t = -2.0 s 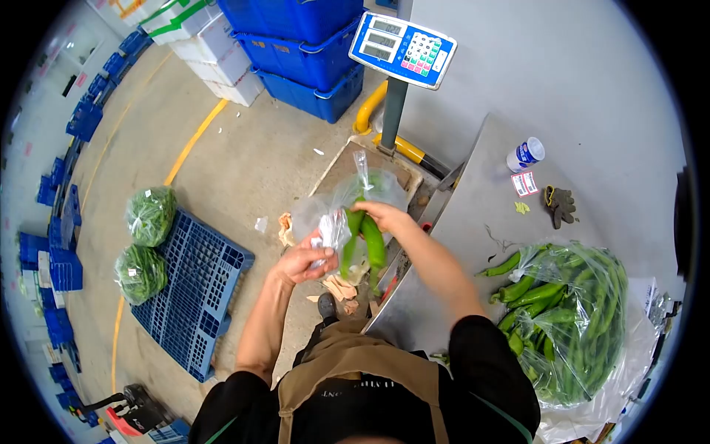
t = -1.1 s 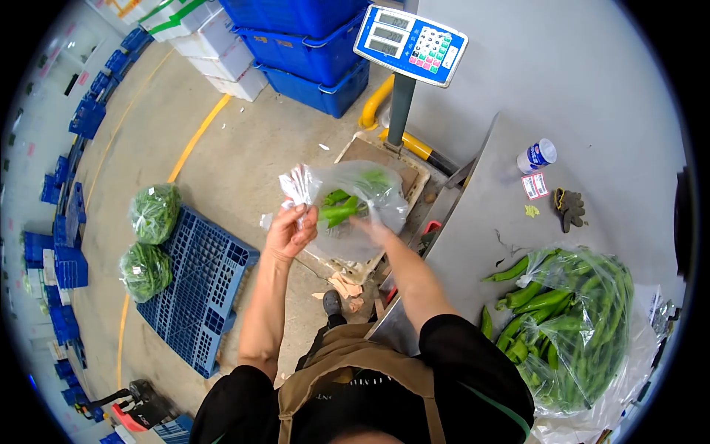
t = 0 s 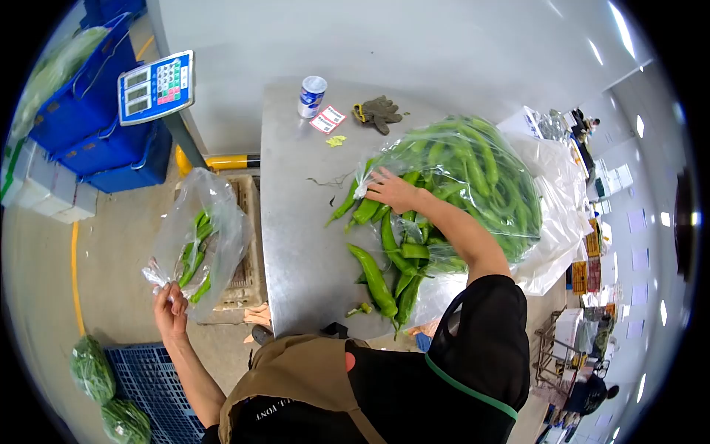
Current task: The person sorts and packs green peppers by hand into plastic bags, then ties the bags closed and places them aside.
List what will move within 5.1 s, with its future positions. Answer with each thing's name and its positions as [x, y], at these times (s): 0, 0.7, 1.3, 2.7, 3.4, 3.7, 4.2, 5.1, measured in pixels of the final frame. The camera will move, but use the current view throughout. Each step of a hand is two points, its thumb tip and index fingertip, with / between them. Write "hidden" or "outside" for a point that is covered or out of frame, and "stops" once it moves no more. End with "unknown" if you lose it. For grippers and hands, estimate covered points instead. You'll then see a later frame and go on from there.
small clear plastic bag of peppers: [200, 244] [173, 263] [172, 267] [203, 256] [182, 264] [175, 264] [199, 256] [174, 262]
handful of green peppers: [372, 205] [336, 206] [208, 258] hidden hidden hidden hidden hidden
handful of green peppers: [379, 277] [379, 277] hidden [386, 272] [418, 238] [237, 242] hidden hidden
handful of green peppers: hidden hidden hidden [391, 295] [391, 295] [391, 295] [391, 295] [267, 277]
left hand: [166, 286]/[164, 284] [158, 295]/[151, 283] [177, 302]/[170, 288] [164, 293]/[167, 300] [162, 294]/[159, 289] [164, 300]/[156, 278] [151, 298]/[152, 305] [159, 296]/[155, 282]
right hand: [394, 206]/[367, 194] [362, 216]/[336, 194] [195, 239]/[201, 245] [375, 269]/[386, 244] [436, 229]/[439, 206] [248, 221]/[247, 207] [276, 264]/[276, 248] [270, 274]/[271, 271]

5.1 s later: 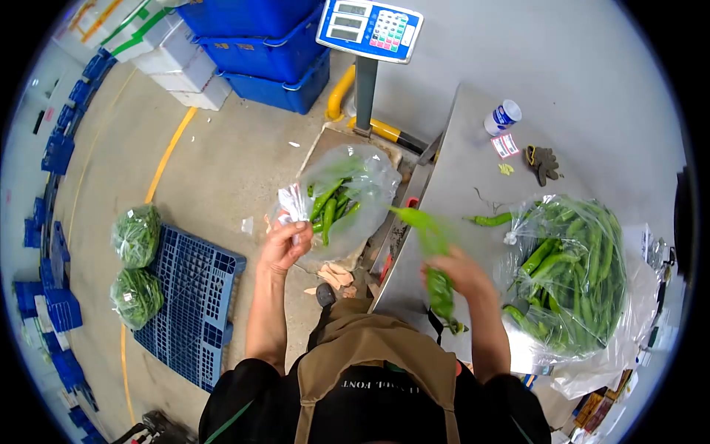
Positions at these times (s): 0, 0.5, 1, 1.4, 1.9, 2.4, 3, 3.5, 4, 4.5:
small clear plastic bag of peppers: [339, 200] [354, 201] [367, 208] [366, 207] [362, 205] [360, 206] [352, 204] [339, 208] [325, 200] [316, 205]
long green pepper: [491, 220] [491, 220] [517, 259] hidden hidden hidden hidden hidden hidden hidden
handful of green peppers: hidden [540, 259] [540, 259] [543, 262] [542, 258] [529, 260] [526, 274] [447, 273] [319, 213] hidden
long green pepper: hidden hidden hidden hidden hidden hidden [502, 322] [408, 275] [386, 260] [386, 260]
left hand: [303, 223]/[303, 207] [294, 228]/[294, 214] [303, 213]/[302, 219] [305, 215]/[302, 224] [312, 217]/[309, 224] [313, 213]/[311, 222] [302, 214]/[299, 219] [308, 220]/[311, 204] [290, 232]/[291, 206] [267, 217]/[267, 196]
right hand: [428, 260]/[426, 258] [420, 213]/[424, 199] [531, 251]/[536, 247] [541, 263]/[558, 276] [526, 258]/[561, 270] [509, 267]/[550, 265] [520, 280]/[535, 267] [443, 310]/[442, 253] [336, 231]/[338, 205] [377, 263]/[379, 251]

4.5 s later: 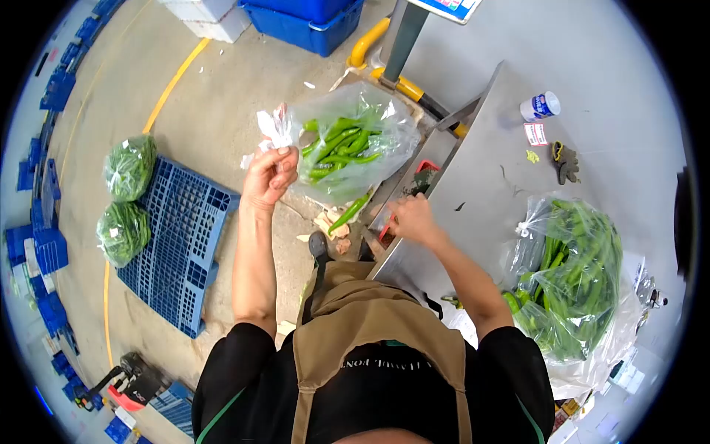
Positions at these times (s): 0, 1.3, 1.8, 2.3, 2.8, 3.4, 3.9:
small clear plastic bag of peppers: [346, 144] [316, 135] [339, 150] [376, 168] [391, 184] [388, 173] [382, 167]
long green pepper: [349, 212] [353, 231] hidden hidden hidden hidden hidden
left hand: [286, 150]/[289, 126] [270, 190]/[286, 158] [259, 175]/[268, 149] [294, 162]/[298, 147] [330, 174]/[327, 163] [337, 174]/[335, 165] [335, 166]/[334, 163]
right hand: [391, 220]/[394, 208] [355, 213]/[357, 206] [400, 140]/[414, 145] [517, 261]/[516, 253] [588, 280]/[609, 274] [576, 270]/[603, 263] [582, 259]/[598, 254]

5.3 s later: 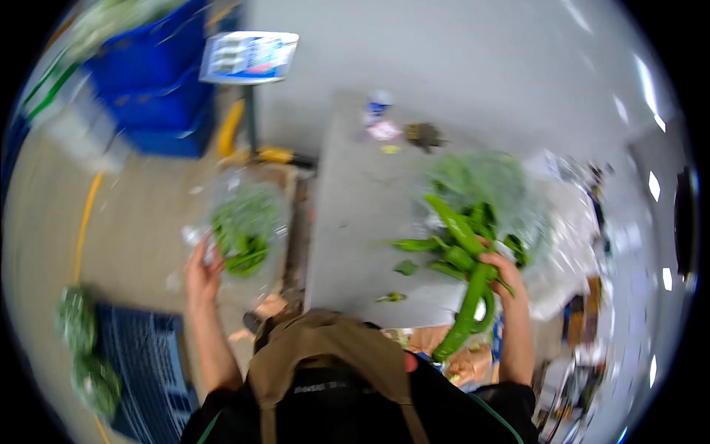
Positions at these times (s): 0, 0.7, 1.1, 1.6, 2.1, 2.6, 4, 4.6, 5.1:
small clear plastic bag of peppers: [244, 228] [227, 234] [239, 228] [263, 224] [261, 223] [263, 216] [224, 223] [265, 218] [269, 216]
handful of green peppers: [470, 272] [264, 231] hidden hidden hidden hidden hidden hidden hidden
handful of green peppers: hidden hidden hidden hidden hidden [461, 167] [262, 223] hidden hidden
left hand: [200, 243]/[207, 236] [197, 272]/[202, 253] [172, 260]/[183, 260] [180, 240]/[194, 254] [188, 249]/[199, 255] [207, 241]/[216, 243] [209, 266]/[204, 241] [198, 247]/[202, 260] [210, 246]/[213, 254]
right hand: [485, 254]/[478, 236] [254, 212]/[252, 219] [304, 224]/[298, 218] [475, 223]/[484, 214] [483, 195]/[480, 197] [445, 162]/[474, 175] [240, 221]/[248, 214] [419, 241]/[417, 237] [454, 232]/[461, 217]

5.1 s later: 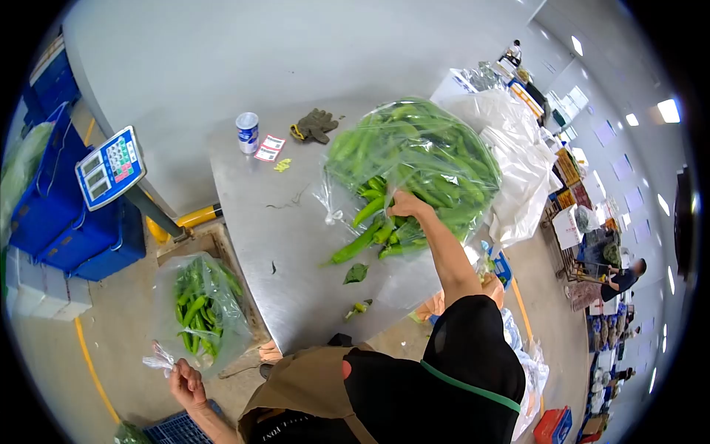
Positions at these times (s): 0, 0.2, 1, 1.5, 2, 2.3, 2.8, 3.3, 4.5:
small clear plastic bag of peppers: [200, 311] [199, 311] [193, 315] [194, 320] [172, 339] [167, 339] [189, 319] [193, 311] [168, 335]
handful of green peppers: [373, 204] [370, 195] [363, 212] [354, 227] [279, 298] [186, 343] [193, 318] hidden hidden
handful of green peppers: hidden hidden hidden hidden hidden hidden hidden [342, 178] [345, 298]
left hand: [172, 365]/[178, 369] [176, 366]/[182, 366] [182, 365]/[181, 351] [183, 367]/[177, 351] [166, 378]/[155, 361] [169, 388]/[160, 369] [166, 384]/[168, 381] [166, 370]/[169, 369] [169, 374]/[163, 359]
right hand: [387, 211]/[388, 190] [373, 207]/[383, 182] [358, 218]/[363, 197] [353, 220]/[355, 211] [264, 293]/[253, 274] [192, 337]/[171, 335] [291, 288]/[283, 286] [332, 161]/[351, 162] [354, 306]/[337, 288]

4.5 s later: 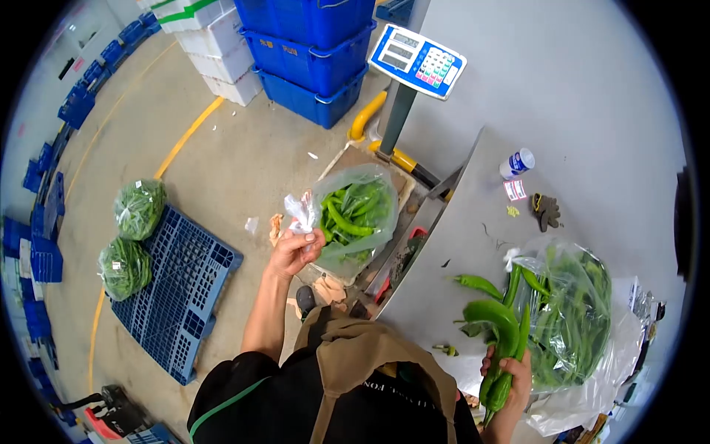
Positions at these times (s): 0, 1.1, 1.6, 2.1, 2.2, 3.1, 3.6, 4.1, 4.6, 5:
small clear plastic bag of peppers: [353, 215] [345, 209] [382, 217] [385, 223] [379, 223] [355, 215] [372, 215] [387, 226] stops
handful of green peppers: [497, 286] [497, 286] [497, 286] [498, 296] [501, 298] [418, 240] hidden hidden hidden hidden
left hand: [313, 236]/[317, 219] [291, 225]/[291, 195] [317, 231]/[316, 221] [326, 234]/[324, 223] [318, 235]/[317, 224] [325, 253]/[320, 223] [310, 242]/[310, 234] [324, 232]/[330, 226] [321, 237]/[321, 221] [323, 239]/[323, 223]
right hand: [504, 357]/[502, 335] [404, 195]/[406, 180] [478, 291]/[480, 281] [510, 291]/[515, 290] [506, 299]/[506, 298] [407, 249]/[405, 245] [385, 245]/[387, 233] [540, 335]/[548, 327] [513, 354]/[524, 327] [506, 351]/[519, 329]

